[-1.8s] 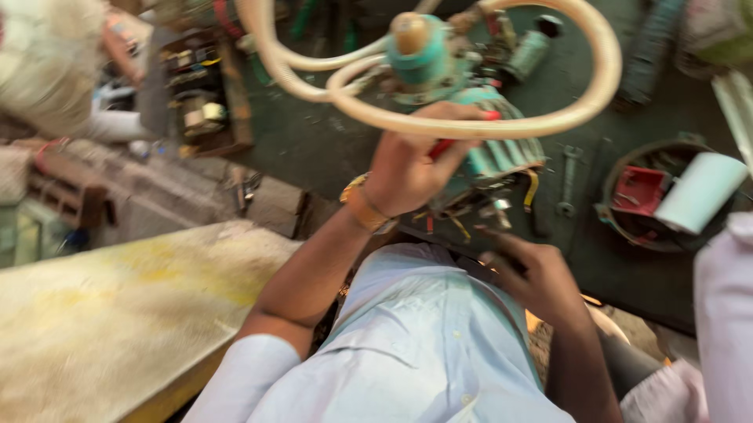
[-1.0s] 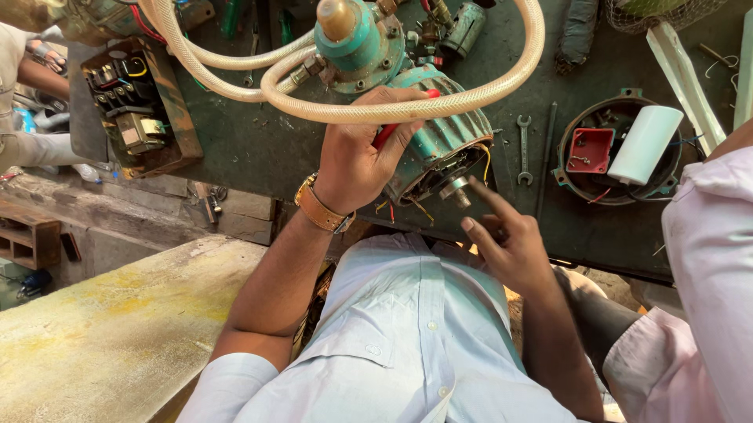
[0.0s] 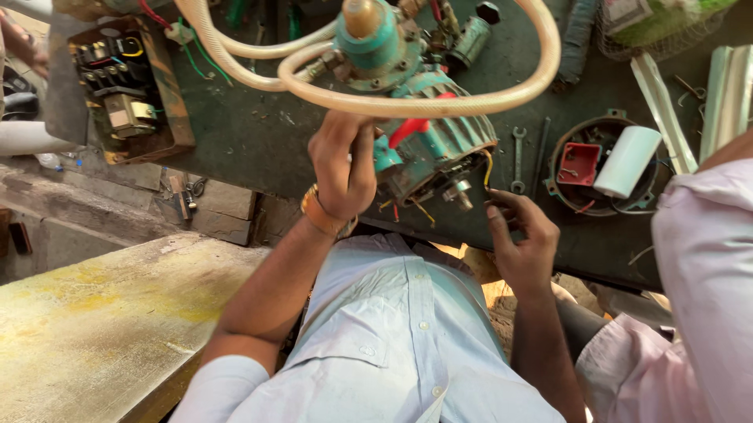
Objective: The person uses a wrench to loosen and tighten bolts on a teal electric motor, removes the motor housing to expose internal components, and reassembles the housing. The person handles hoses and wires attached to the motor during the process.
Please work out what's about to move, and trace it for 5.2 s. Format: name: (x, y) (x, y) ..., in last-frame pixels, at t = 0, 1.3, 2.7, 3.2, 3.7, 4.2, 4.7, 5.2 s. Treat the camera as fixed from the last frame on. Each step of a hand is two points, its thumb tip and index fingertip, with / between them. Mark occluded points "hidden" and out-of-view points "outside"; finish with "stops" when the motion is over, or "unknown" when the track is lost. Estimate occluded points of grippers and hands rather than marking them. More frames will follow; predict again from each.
teal electric motor pump with red handle: (421, 123) (424, 139) (477, 173) (437, 140) (428, 134) (421, 136) (397, 126) (390, 129)
left hand: (368, 116)/(383, 108) (372, 191)/(389, 156) (366, 145)/(378, 142) (264, 69)/(254, 58) (277, 89)/(265, 74) (270, 85)/(262, 76) (281, 93)/(276, 89) (285, 86)/(286, 69)
right hand: (492, 208)/(493, 192) (481, 141)/(490, 126) (557, 170)/(544, 166) (493, 133)/(494, 123) (479, 146)/(477, 126) (472, 148)/(474, 125) (442, 142)/(450, 126) (465, 167)/(476, 147)

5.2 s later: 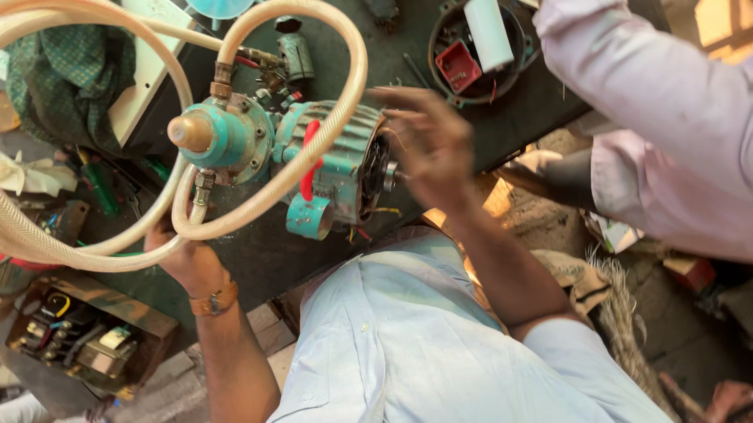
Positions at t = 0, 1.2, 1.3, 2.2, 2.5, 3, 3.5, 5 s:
teal electric motor pump with red handle: (300, 153) (300, 153) (300, 153) (292, 178) (285, 191) (296, 187) (294, 193) (303, 187)
steel open-end wrench: hidden (422, 113) (394, 144) (365, 148) (344, 145) (368, 140) (339, 151) (372, 223)
coiled translucent braided hose: (77, 223) (43, 212) (45, 210) (153, 273) (100, 332) (107, 316) (80, 317) outside
looped translucent braided hose: (329, 123) (329, 123) (329, 123) (329, 123) (329, 123) (329, 123) (35, 307) outside
left hand: (186, 206)/(173, 192) (169, 230)/(173, 175) (139, 243)/(153, 206) (285, 330)/(297, 326) (254, 401)/(262, 355) (313, 387)/(327, 372) (211, 333)/(144, 306) (245, 361)/(172, 269)
right hand: (391, 121)/(383, 96) (431, 125)/(427, 122) (407, 146)/(400, 141) (347, 180)/(338, 175) (326, 193)/(322, 183) (339, 182)/(340, 174) (320, 183)/(322, 176) (358, 220)/(359, 207)

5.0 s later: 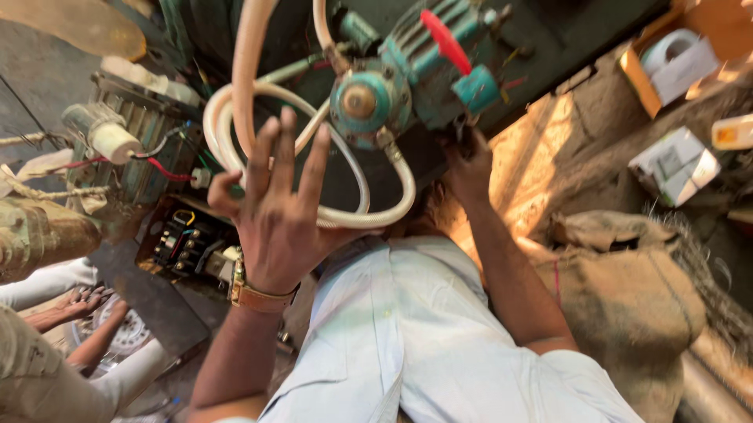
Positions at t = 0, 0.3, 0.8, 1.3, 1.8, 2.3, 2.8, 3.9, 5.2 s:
teal electric motor pump with red handle: (418, 73) (418, 73) (418, 73) (418, 73) (404, 74) (373, 51) (383, 48) (405, 49) (395, 40)
steel open-end wrench: (460, 132) hidden hidden hidden hidden (438, 104) (447, 117) (461, 129) (461, 122)
looped translucent braided hose: (247, 53) (251, 25) stops
left hand: (385, 222)/(320, 132) (365, 225)/(355, 164) (414, 184)/(427, 144) (404, 184)/(400, 132) (380, 153)/(384, 106) (309, 137)/(318, 93) (312, 135)/(322, 60) (331, 129)/(329, 66) (352, 117)/(320, 69)
right hand: (446, 130)/(446, 118) (430, 123)/(430, 121) (430, 119)/(425, 114) (425, 120)/(417, 126) (429, 111)/(426, 118) (413, 87)/(412, 104) (437, 118)/(431, 125) (451, 125)/(455, 134) (447, 119)/(455, 118)

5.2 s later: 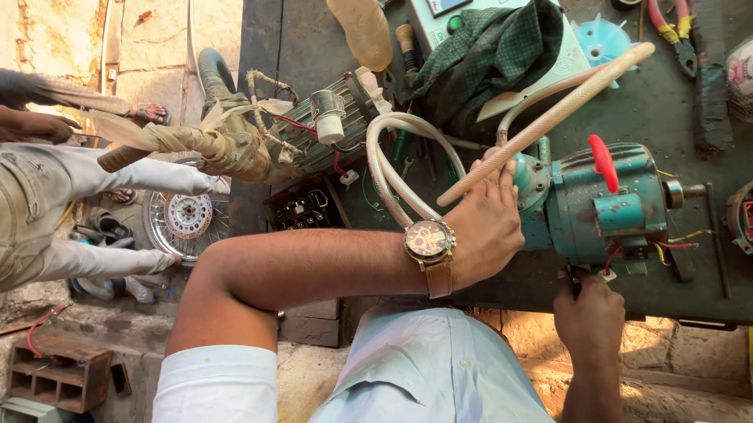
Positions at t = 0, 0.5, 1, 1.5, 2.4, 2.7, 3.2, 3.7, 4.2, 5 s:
steel open-end wrench: (574, 282) (574, 288) (566, 296) (575, 297) (573, 296) (564, 302) (570, 289) (574, 290) (572, 282) hidden
left hand: (502, 229)/(505, 182) (506, 235)/(509, 185) (499, 225)/(510, 186) (489, 225)/(509, 185) (482, 226)/(507, 187) (483, 227)/(508, 188) (485, 228)/(508, 190) (494, 228)/(512, 190) (500, 228)/(515, 191) (498, 223)/(502, 194)
right hand: (564, 272)/(570, 274) (565, 277)/(572, 288) (552, 287)/(559, 288) (586, 313)/(594, 302) (572, 298)/(582, 286) (561, 312)/(569, 303) (565, 297)/(571, 295) (571, 296)/(576, 298) (566, 289)/(572, 296) (568, 297)/(570, 296)

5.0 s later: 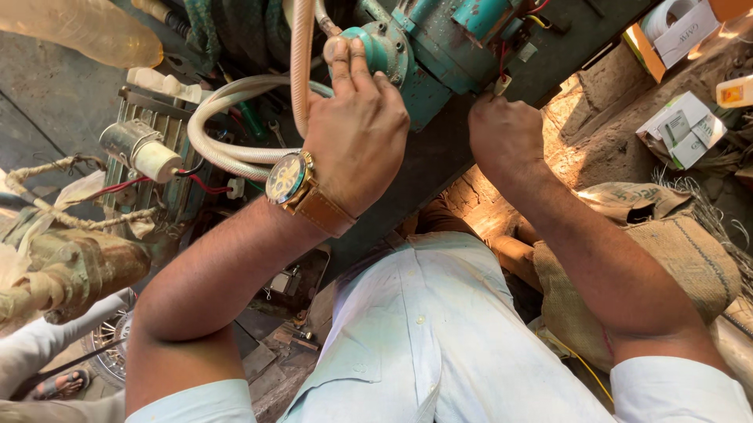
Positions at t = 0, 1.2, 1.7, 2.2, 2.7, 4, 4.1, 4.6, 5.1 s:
teal electric motor pump with red handle: (438, 45) (454, 58) (445, 64) (448, 71) (447, 76) stops
left hand: (382, 104)/(364, 73) (455, 147)/(441, 76) (436, 105)/(417, 82) (415, 106)/(406, 100) (413, 113)/(404, 104) (427, 85)/(414, 70) (428, 89)/(408, 73) (415, 91)/(396, 90) (420, 88)/(402, 85)
right hand: (490, 120)/(492, 118) (458, 125)/(463, 129) (461, 126)/(462, 132) (463, 138)/(462, 140) (463, 136)/(463, 141) (472, 121)/(467, 129) (473, 122)/(468, 129) (464, 134)/(463, 138) (462, 129)/(461, 134)

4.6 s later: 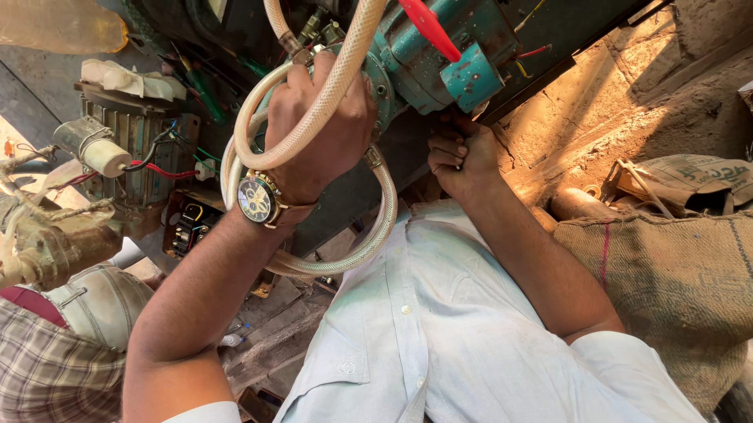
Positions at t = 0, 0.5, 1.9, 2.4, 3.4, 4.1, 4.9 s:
teal electric motor pump with red handle: (414, 56) (413, 53) (404, 47) (404, 47) (392, 45) (395, 38) (346, 26)
steel open-end wrench: (459, 149) (459, 147) (463, 135) (453, 138) outside hidden hidden
coiled translucent braided hose: (282, 247) (282, 247) (282, 247) (282, 247) (274, 235) (251, 226) (201, 206)
looped translucent braided hose: (347, 65) (347, 65) (347, 65) (347, 65) (268, 20) (120, 59) (120, 59)
left hand: (356, 81)/(334, 80) (360, 79)/(338, 76) (409, 297)/(408, 236) (401, 251)/(378, 180) (299, 13)/outside (367, 82)/(364, 54) (277, 49)/outside
right hand: (454, 112)/(451, 118) (452, 106)/(448, 114) (449, 136)/(447, 126) (442, 138)/(443, 124) (437, 5)/outside (414, 37)/outside outside

